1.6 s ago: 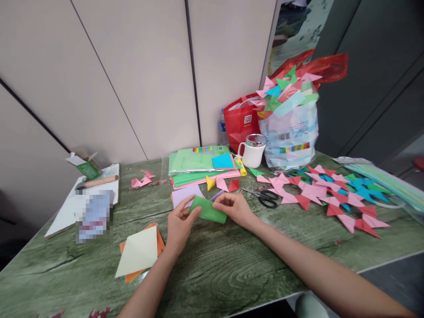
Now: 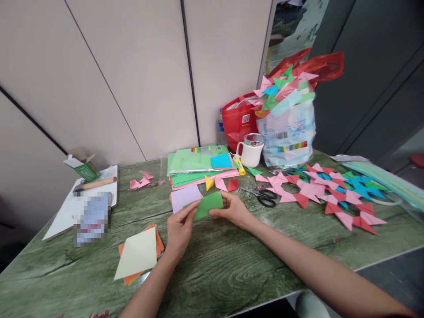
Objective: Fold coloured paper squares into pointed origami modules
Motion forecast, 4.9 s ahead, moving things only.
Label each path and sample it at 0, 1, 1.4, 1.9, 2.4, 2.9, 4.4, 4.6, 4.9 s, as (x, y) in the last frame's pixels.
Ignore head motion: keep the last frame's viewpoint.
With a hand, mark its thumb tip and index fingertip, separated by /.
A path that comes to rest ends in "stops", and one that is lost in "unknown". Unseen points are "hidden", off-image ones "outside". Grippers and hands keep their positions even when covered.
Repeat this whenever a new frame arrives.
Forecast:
green paper square: (209, 206) (210, 207) (206, 207) (196, 201) (203, 203) (200, 199) (208, 221) stops
left hand: (196, 210)/(200, 202) (200, 212)/(203, 203) (205, 216)/(203, 200) (196, 210)/(191, 195) (197, 215)/(197, 196) (192, 210)/(179, 187) (204, 211)/(207, 213) stops
right hand: (210, 215)/(213, 204) (210, 218)/(209, 194) (211, 215)/(210, 192) (219, 197)/(222, 184) (209, 211)/(212, 194) (213, 206)/(212, 189) (209, 209)/(211, 202) stops

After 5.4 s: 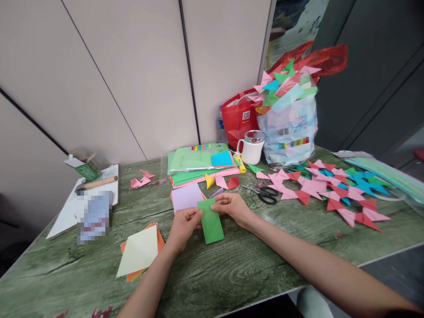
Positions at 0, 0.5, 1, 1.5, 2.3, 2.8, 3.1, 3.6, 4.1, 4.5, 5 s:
green paper square: (211, 222) (212, 222) (211, 221) (213, 222) (212, 220) (213, 221) (214, 222) (207, 215) (200, 207) (198, 207) (207, 207)
left hand: (207, 212)/(211, 214) (208, 212)/(211, 215) (207, 212)/(209, 219) (206, 212)/(205, 224) (204, 211)/(206, 219) (206, 211)/(205, 224) (207, 211)/(206, 224) (200, 208)/(201, 218) (192, 204)/(195, 210) (193, 204)/(196, 210) (202, 208)/(203, 201)
right hand: (211, 209)/(213, 203) (211, 209)/(213, 203) (211, 207)/(212, 203) (212, 202)/(217, 205) (212, 205)/(212, 203) (213, 202)/(213, 201) (215, 200)/(216, 202) (210, 210)/(214, 211) (210, 214)/(208, 210) (207, 216)/(208, 210) (205, 221)/(205, 201)

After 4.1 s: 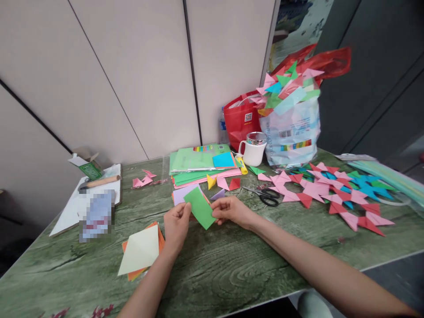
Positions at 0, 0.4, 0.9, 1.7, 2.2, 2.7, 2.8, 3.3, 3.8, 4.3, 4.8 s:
green paper square: (201, 208) (199, 207) (208, 208) (204, 205) (208, 208) (206, 210) (208, 212) (204, 211) (208, 199) (207, 209) (208, 210)
left hand: (193, 204)/(196, 210) (194, 204)/(197, 211) (203, 208)/(204, 201) (205, 214)/(200, 213) (207, 214)/(207, 213) (204, 211)/(206, 209) (204, 212)/(206, 205) (200, 212)/(200, 204) (199, 208)/(193, 187) (202, 210)/(200, 199) (203, 209)/(201, 201)
right hand: (210, 215)/(209, 211) (208, 216)/(209, 211) (206, 221)/(206, 201) (204, 226)/(204, 199) (207, 221)/(203, 197) (212, 206)/(211, 208) (213, 204)/(212, 206) (213, 220)/(207, 214) (212, 205)/(214, 201) (211, 207)/(211, 197) (211, 207)/(210, 201)

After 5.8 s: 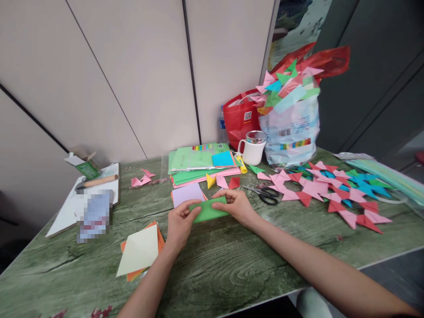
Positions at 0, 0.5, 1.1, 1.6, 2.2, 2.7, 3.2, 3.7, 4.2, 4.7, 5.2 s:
green paper square: (209, 209) (209, 209) (212, 215) (210, 211) (211, 210) (213, 211) (212, 210) (209, 205) (209, 204) (204, 202) (197, 197)
left hand: (202, 209)/(202, 202) (201, 208)/(201, 202) (207, 212)/(207, 207) (215, 218)/(209, 211) (214, 219)/(211, 214) (211, 218)/(206, 193) (210, 219)/(212, 208) (207, 215)/(207, 203) (207, 214)/(206, 201) (203, 211)/(200, 197) (197, 207)/(192, 194)
right hand: (212, 207)/(213, 200) (213, 204)/(214, 198) (210, 206)/(211, 208) (212, 204)/(211, 206) (213, 201)/(213, 204) (213, 202)/(213, 206) (211, 205)/(212, 200) (210, 216)/(209, 194) (212, 214)/(210, 200) (216, 205)/(214, 188) (220, 195)/(220, 178)

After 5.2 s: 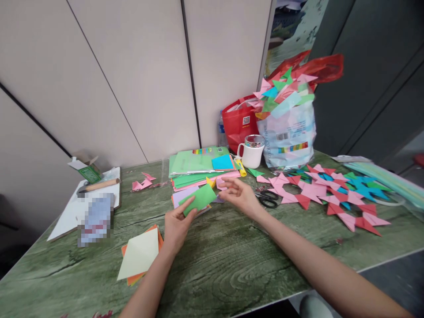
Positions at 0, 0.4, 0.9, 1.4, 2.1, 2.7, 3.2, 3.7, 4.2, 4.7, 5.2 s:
green paper square: (198, 200) (208, 207) (202, 202) (208, 208) (204, 208) (195, 210) (206, 206) (210, 193) (205, 202) stops
left hand: (198, 210)/(193, 197) (208, 217)/(206, 203) (202, 213)/(200, 199) (205, 215)/(200, 194) (201, 210)/(188, 188) (197, 206)/(183, 189) (199, 209)/(187, 187) (207, 217)/(207, 201) (212, 223)/(213, 212) (212, 221)/(215, 215) (207, 215)/(206, 207)
right hand: (220, 198)/(220, 181) (210, 216)/(215, 184) (220, 201)/(222, 179) (219, 194)/(215, 193) (216, 204)/(212, 200) (208, 222)/(197, 208) (214, 201)/(209, 201) (222, 190)/(215, 182) (219, 194)/(208, 188) (219, 193)/(207, 188) (217, 200)/(209, 199)

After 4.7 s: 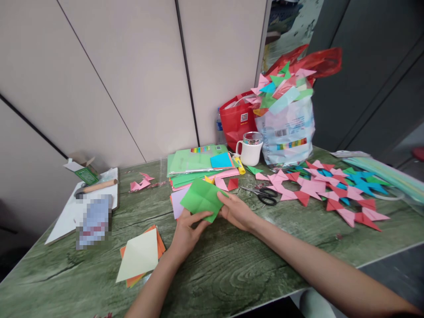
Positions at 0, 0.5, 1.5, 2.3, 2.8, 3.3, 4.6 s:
left hand: (211, 221)/(214, 214) (205, 214)/(204, 206) (206, 214)/(202, 208) (207, 214)/(204, 210) (208, 216)/(205, 210) (206, 214)/(202, 215) (204, 211)/(204, 200)
right hand: (217, 193)/(205, 187) (215, 199)/(207, 198) (209, 216)/(211, 209) (209, 214)/(210, 208) (210, 213)/(211, 205) (214, 213)/(209, 198) (214, 201)/(209, 199)

